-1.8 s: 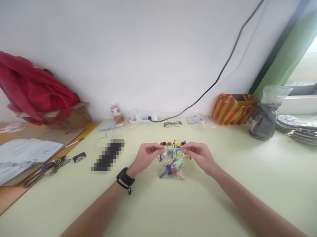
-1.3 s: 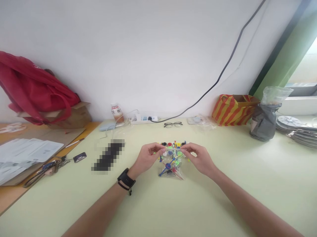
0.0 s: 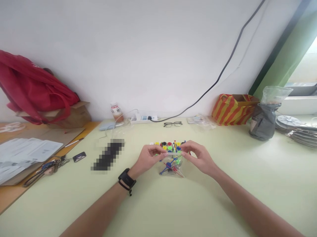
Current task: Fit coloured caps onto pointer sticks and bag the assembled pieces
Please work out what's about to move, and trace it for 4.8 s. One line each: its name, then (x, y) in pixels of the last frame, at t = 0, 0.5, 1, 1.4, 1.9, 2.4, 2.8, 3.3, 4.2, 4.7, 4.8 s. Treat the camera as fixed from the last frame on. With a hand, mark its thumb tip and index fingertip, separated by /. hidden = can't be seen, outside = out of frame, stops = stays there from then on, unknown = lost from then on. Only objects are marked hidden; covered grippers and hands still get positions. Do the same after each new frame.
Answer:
clear plastic bag of coloured pointers: (171, 165) (171, 171) (179, 182) (172, 188) (180, 192) (208, 140) (215, 140) (225, 140) stops
white round cap: hidden hidden (185, 154) (185, 154) (185, 154) (185, 154) (185, 154) (185, 154) (185, 154) (179, 156) (178, 156)
left hand: (168, 155)/(167, 154) (172, 158)/(172, 161) (174, 165)/(171, 170) (177, 173)/(175, 176) (174, 176)/(168, 178) (177, 176)/(170, 181) (176, 176)/(172, 178) (176, 175)/(173, 178) (177, 173)/(172, 175) (176, 169)/(175, 166) (176, 166)/(176, 155)
right hand: (182, 153)/(179, 150) (177, 159)/(177, 159) (185, 165)/(185, 172) (177, 173)/(182, 178) (187, 178)/(189, 179) (222, 134)/(221, 137) (215, 142)/(215, 142) (193, 149)/(190, 150) (195, 143)/(195, 146) (185, 153)/(184, 154) (184, 153)/(183, 153)

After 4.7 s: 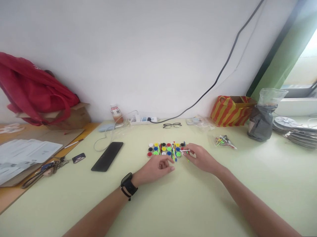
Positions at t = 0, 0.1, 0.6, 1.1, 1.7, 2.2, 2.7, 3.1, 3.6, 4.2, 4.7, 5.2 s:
white round cap: (178, 156) (177, 157) (171, 158) (171, 159) (172, 157) (172, 157) (172, 159) (173, 159) (172, 158) (172, 157) (174, 158) (173, 160)
white pointer stick: (185, 151) (185, 151) (180, 155) (183, 155) (179, 154) (173, 158) stops
left hand: (175, 169)/(175, 167) (176, 166)/(175, 156) (175, 162)/(173, 157) (174, 162)/(175, 158) (175, 161)/(177, 153) (174, 161)/(176, 155) (174, 161)/(176, 158) (174, 161)/(175, 157) (173, 159)/(171, 155) (173, 160)/(170, 156) (174, 161)/(173, 152) (177, 164)/(175, 158)
right hand: (185, 153)/(184, 154) (183, 154)/(182, 154) (180, 156)/(174, 155) (181, 150)/(178, 156) (179, 154)/(179, 157) (179, 159)/(178, 161) (178, 159)/(178, 160) (179, 155)/(177, 150) (181, 154)/(178, 143) (182, 154)/(185, 172) (175, 160)/(177, 155) (176, 159)/(172, 157)

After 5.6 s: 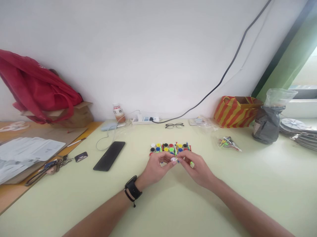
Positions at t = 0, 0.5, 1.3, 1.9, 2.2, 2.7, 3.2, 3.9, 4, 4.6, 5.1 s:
left hand: (178, 163)/(177, 160) (176, 161)/(176, 154) (177, 162)/(176, 157) (176, 161)/(173, 155) (176, 162)/(174, 156) (176, 161)/(174, 155) (176, 162)/(175, 156) (175, 160)/(173, 154) (176, 160)/(174, 155) (175, 159)/(174, 154) (176, 162)/(175, 157)
right hand: (181, 160)/(177, 161) (186, 154)/(180, 149) (180, 159)/(179, 156) (188, 152)/(191, 171) (180, 160)/(180, 155) (185, 154)/(190, 171) (179, 160)/(178, 158) (182, 155)/(185, 159) (179, 159)/(179, 156) (183, 163)/(181, 148) (179, 161)/(178, 159)

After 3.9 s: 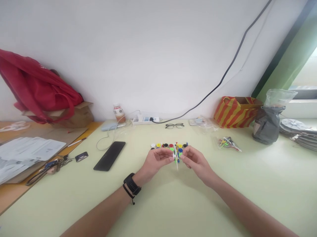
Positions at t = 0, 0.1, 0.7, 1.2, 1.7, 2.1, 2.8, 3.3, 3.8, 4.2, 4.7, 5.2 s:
white round cap: (174, 156) (175, 156) (175, 157) (176, 158) (202, 139) hidden hidden hidden hidden (203, 146) stops
white pointer stick: (176, 157) (176, 156) (176, 159) (177, 161) (203, 141) (199, 147) hidden hidden hidden (205, 146) stops
green round cap: (181, 156) (181, 156) (181, 156) (181, 156) (181, 156) (181, 156) (183, 158) (184, 164) (181, 166) (178, 165) (176, 164) (173, 163)
left hand: (175, 160)/(173, 154) (176, 160)/(173, 155) (175, 159)/(174, 154) (176, 162)/(175, 157) (177, 157)/(176, 157) (176, 161)/(176, 163) (183, 179)/(188, 162) (184, 178)/(187, 171) (181, 170)/(182, 167) (168, 155)/(171, 161) (169, 155)/(169, 163) (172, 171)/(175, 169)
right hand: (182, 155)/(185, 159) (179, 159)/(179, 156) (183, 163)/(181, 148) (179, 161)/(178, 159) (200, 139)/(200, 140) (203, 149)/(204, 152) (192, 153)/(192, 156) (198, 147)/(197, 149) (193, 146)/(194, 149) (178, 173)/(183, 166) (179, 163)/(180, 159) (179, 165)/(176, 155)

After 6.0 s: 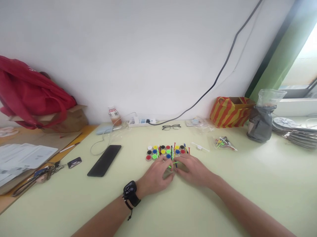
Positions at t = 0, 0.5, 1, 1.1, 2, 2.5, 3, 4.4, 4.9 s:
green round cap: (170, 167) hidden hidden hidden hidden hidden hidden (170, 157) (173, 159)
green pointer stick: (175, 163) hidden hidden hidden hidden (176, 152) (180, 148) (179, 155) (178, 159)
left hand: (171, 174)/(173, 172) (179, 174)/(175, 172) (180, 176)/(178, 175) (181, 180)/(179, 179) (178, 176)/(178, 173) (180, 181)/(180, 178) (180, 178)/(177, 177) (172, 164)/(173, 155) (173, 172)/(178, 155)
right hand: (177, 170)/(173, 164) (177, 144)/(178, 145) (174, 144)/(172, 144) (174, 145)/(171, 143) (173, 142)/(173, 143) (178, 154)/(174, 154) (180, 150)/(175, 145) (179, 157)/(180, 161) (177, 160)/(177, 160)

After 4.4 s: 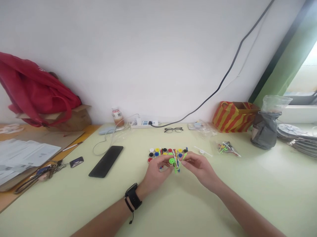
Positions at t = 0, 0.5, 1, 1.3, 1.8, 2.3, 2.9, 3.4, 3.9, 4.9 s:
green round cap: (172, 161) (176, 162) (175, 165) (174, 166) (176, 163) (175, 162) (176, 163) (175, 162) (176, 163) (178, 167)
green pointer stick: (182, 159) (181, 162) (177, 164) (177, 165) (177, 167) (176, 163) (176, 168) (176, 165) (176, 167) (178, 170)
left hand: (174, 167)/(176, 158) (175, 176)/(180, 159) (177, 169)/(178, 163) (177, 170)/(178, 166) (176, 165)/(175, 161) (175, 162)/(174, 159) (175, 164)/(175, 160) (176, 164)/(175, 160) (176, 164)/(176, 160) (178, 167)/(177, 162)
right hand: (182, 161)/(183, 165) (180, 164)/(179, 164) (179, 165)/(181, 164) (179, 166)/(179, 164) (187, 161)/(183, 151) (181, 167)/(192, 181) (182, 168)/(177, 155) (183, 164)/(192, 173) (182, 168)/(178, 156) (179, 169)/(179, 169)

